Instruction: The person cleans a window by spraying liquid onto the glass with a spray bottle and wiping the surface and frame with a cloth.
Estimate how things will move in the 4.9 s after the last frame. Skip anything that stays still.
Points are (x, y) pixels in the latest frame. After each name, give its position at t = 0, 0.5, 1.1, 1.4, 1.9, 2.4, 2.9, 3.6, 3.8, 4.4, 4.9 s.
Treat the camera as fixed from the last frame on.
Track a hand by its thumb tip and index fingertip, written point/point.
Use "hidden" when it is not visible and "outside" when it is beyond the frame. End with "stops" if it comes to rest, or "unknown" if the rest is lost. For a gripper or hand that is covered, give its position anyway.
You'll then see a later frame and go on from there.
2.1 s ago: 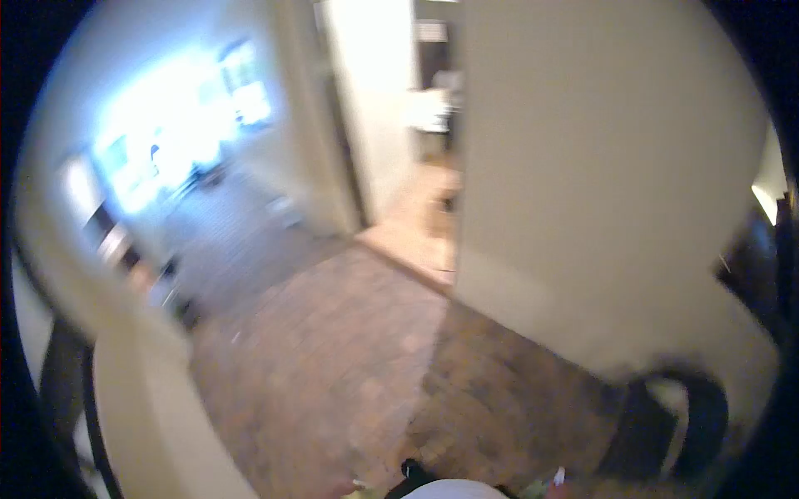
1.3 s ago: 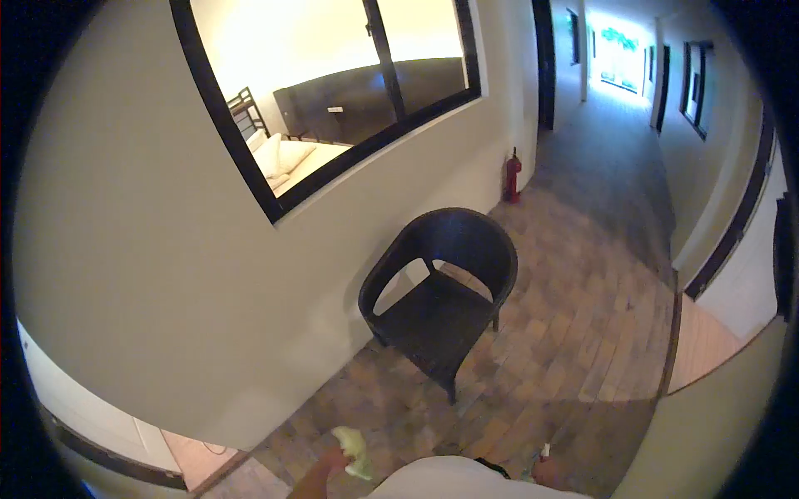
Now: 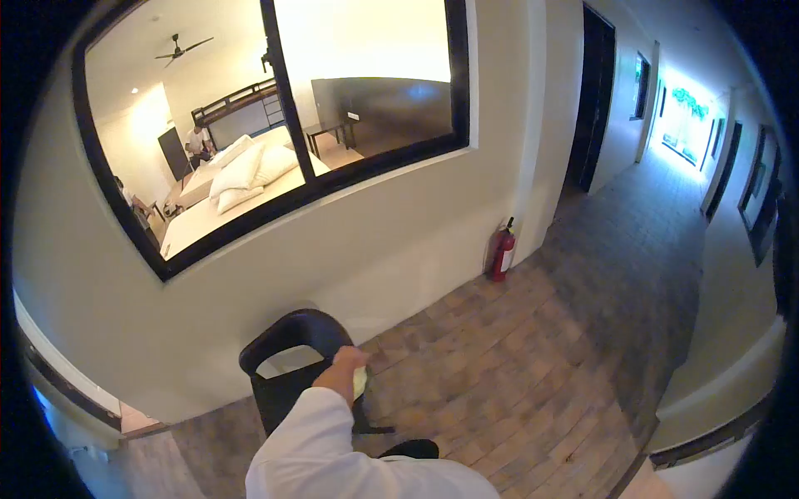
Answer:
black wicker armchair: (297, 374) (306, 390) (308, 390) (308, 390) (308, 390) (308, 390) (308, 390) (308, 390) (323, 406) (357, 367) (397, 332)
bright yellow-green microfiber cloth: (358, 380) (346, 400) (441, 241) (436, 157) (421, 117) (431, 114) (444, 157) (374, 380) (392, 381) (426, 346) (465, 308)
spray bottle of blue cleaner: hidden hidden (586, 331) (589, 284) (568, 299) (566, 298) (564, 296) (576, 294) (576, 297) (576, 323) (578, 311)
olive green rag: hidden (556, 411) (570, 344) (575, 290) hidden hidden hidden (565, 314) (559, 313) (560, 339) hidden
left hand: (369, 354)/(356, 355) (358, 379)/(342, 379) (415, 220)/(404, 215) (416, 137)/(413, 131) (431, 110)/(436, 102) (422, 106)/(424, 98) (425, 153)/(423, 149) (368, 358)/(345, 377) (380, 368)/(354, 378) (415, 328)/(404, 336) (455, 290)/(446, 294)
right hand: (526, 469)/(529, 472) (563, 397)/(566, 403) (581, 338)/(584, 339) (580, 291)/(586, 291) (561, 302)/(567, 299) (557, 301)/(563, 299) (554, 295)/(559, 293) (568, 305)/(570, 302) (566, 308)/(570, 306) (567, 325)/(571, 324) (573, 307)/(578, 308)

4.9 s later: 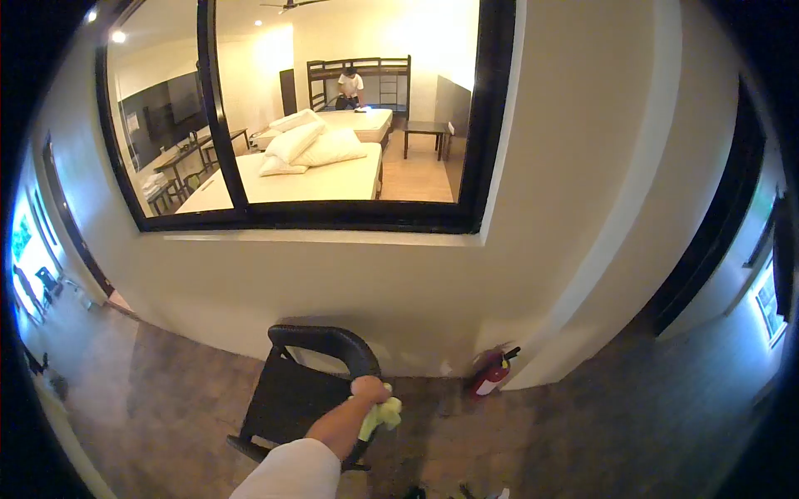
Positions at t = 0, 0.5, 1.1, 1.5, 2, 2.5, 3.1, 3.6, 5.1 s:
black wicker armchair: (306, 389) (354, 389) stops
bright yellow-green microfiber cloth: (382, 414) (430, 405) (169, 419) (156, 399) (190, 395) (208, 330) (227, 295) (229, 317) (244, 313)
spray bottle of blue cleaner: (501, 494) (493, 492) (177, 432) (172, 395) (210, 362) (224, 280) (244, 280) (231, 298) (265, 298)
olive green rag: hidden hidden hidden hidden hidden (217, 327) (328, 342) (366, 370) (348, 364)
black squeegee with red collar: hidden hidden hidden hidden hidden hidden (331, 390) (333, 389) (305, 226)
left hand: (383, 391)/(375, 388) (419, 398)/(410, 393) (187, 439)/(198, 427) (173, 394)/(179, 381) (195, 342)/(208, 339) (200, 254)/(212, 249) (227, 257)/(227, 253) (221, 284)/(227, 278) (262, 287)/(265, 284)
right hand: (499, 486)/(503, 491) outside (157, 441)/(167, 437) (185, 412)/(198, 410) (230, 398)/(244, 383) (259, 357)/(269, 357) (412, 373)/(423, 381) (421, 400)/(423, 402) (258, 309)/(288, 287)

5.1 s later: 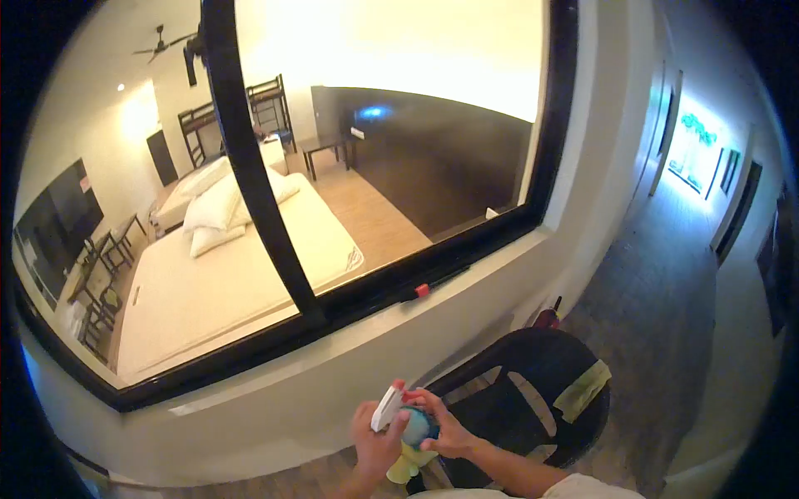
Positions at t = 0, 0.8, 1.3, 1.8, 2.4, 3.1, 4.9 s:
bright yellow-green microfiber cloth: (408, 464) (530, 430) hidden hidden (577, 469) (555, 488) hidden
spray bottle of blue cleaner: (409, 422) (349, 137) (392, 120) (433, 106) (492, 235) (197, 444) hidden
left hand: (402, 412)/(390, 406) (345, 75)/(336, 58) unknown
right hand: (416, 443)/(416, 386) (540, 425)/(546, 412) unknown

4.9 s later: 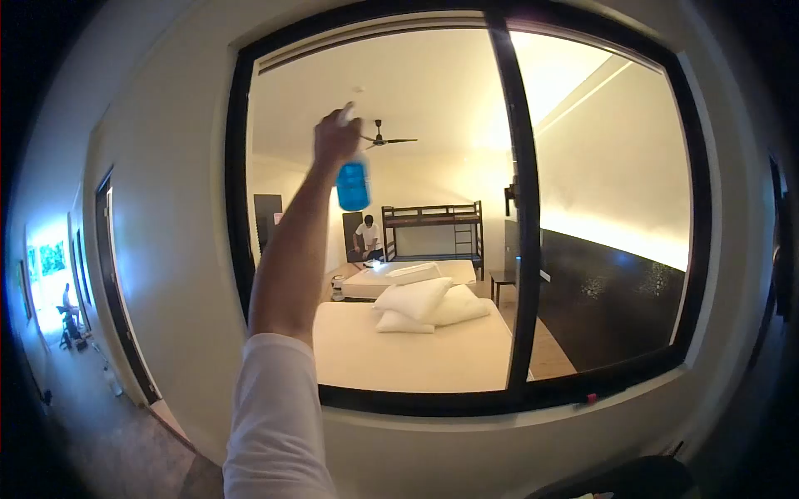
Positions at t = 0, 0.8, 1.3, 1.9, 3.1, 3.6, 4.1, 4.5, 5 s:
bright yellow-green microfiber cloth: hidden outside outside hidden outside (698, 462) (703, 379) (679, 340) (691, 352)
spray bottle of blue cleaner: hidden (330, 314) (423, 384) (572, 470) (634, 390) (630, 449) (635, 457) (633, 417) (651, 389)
olive green rag: outside outside outside outside outside (722, 442) (706, 354) (681, 300) (685, 312)

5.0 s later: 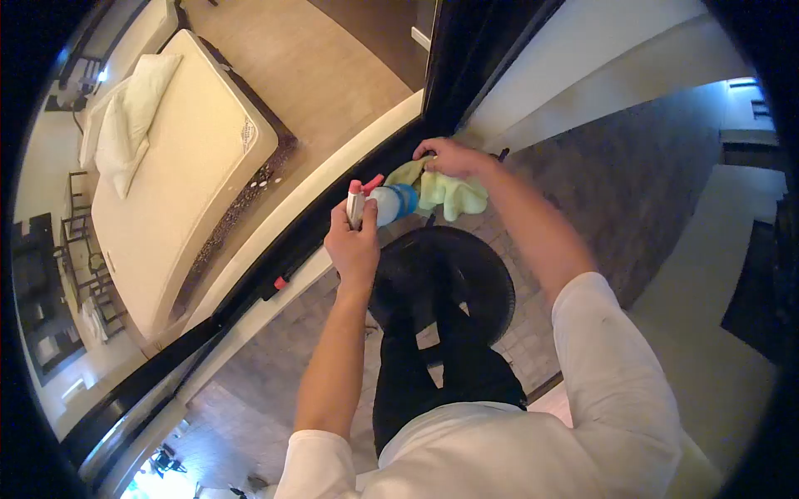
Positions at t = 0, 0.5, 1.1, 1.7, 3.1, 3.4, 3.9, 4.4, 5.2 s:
bright yellow-green microfiber cloth: (452, 195) (474, 224) (424, 226) (464, 199) (483, 234) (513, 303) hidden hidden outside
spray bottle of blue cleaner: (385, 203) (397, 200) (396, 222) (398, 189) (406, 180) (424, 200) stops
olive green rag: (406, 172) (428, 194) (365, 195) (423, 164) (430, 189) stops
left hand: (370, 198)/(355, 198) (403, 201)/(389, 188) (369, 260)/(351, 255) (429, 193)/(413, 185) (463, 195)/(435, 165) (479, 292)/(435, 250) unknown
right hand: (425, 167)/(414, 155) (447, 196)/(452, 189) (362, 186)/(366, 179) (470, 174)/(478, 159) (505, 206)/(519, 191) (514, 289)/(512, 261) outside unknown

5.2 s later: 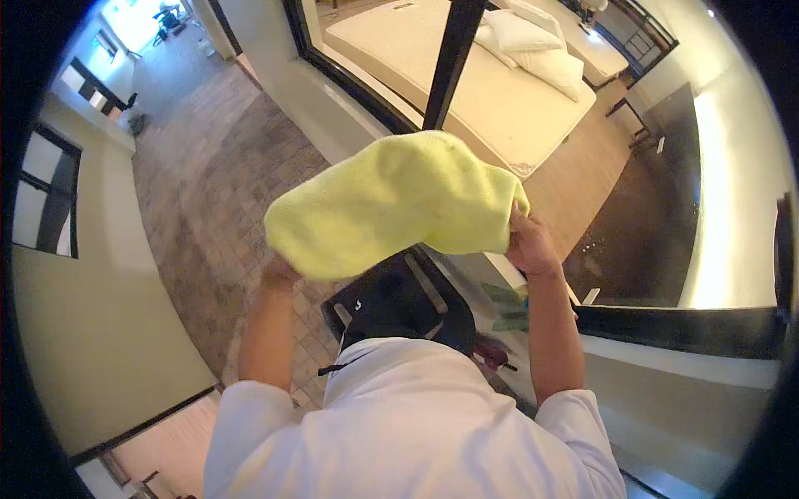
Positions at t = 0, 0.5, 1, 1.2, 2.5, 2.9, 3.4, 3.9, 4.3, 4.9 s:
bright yellow-green microfiber cloth: (397, 203) (504, 91) (653, 159) (729, 170) hidden hidden hidden (710, 45) (744, 122) hidden
left hand: (286, 214)/(318, 201) (370, 87)/(394, 80) outside outside unknown
right hand: (514, 192)/(493, 186) (561, 176)/(580, 133) (733, 229)/(732, 204) (767, 264)/(774, 255) unknown

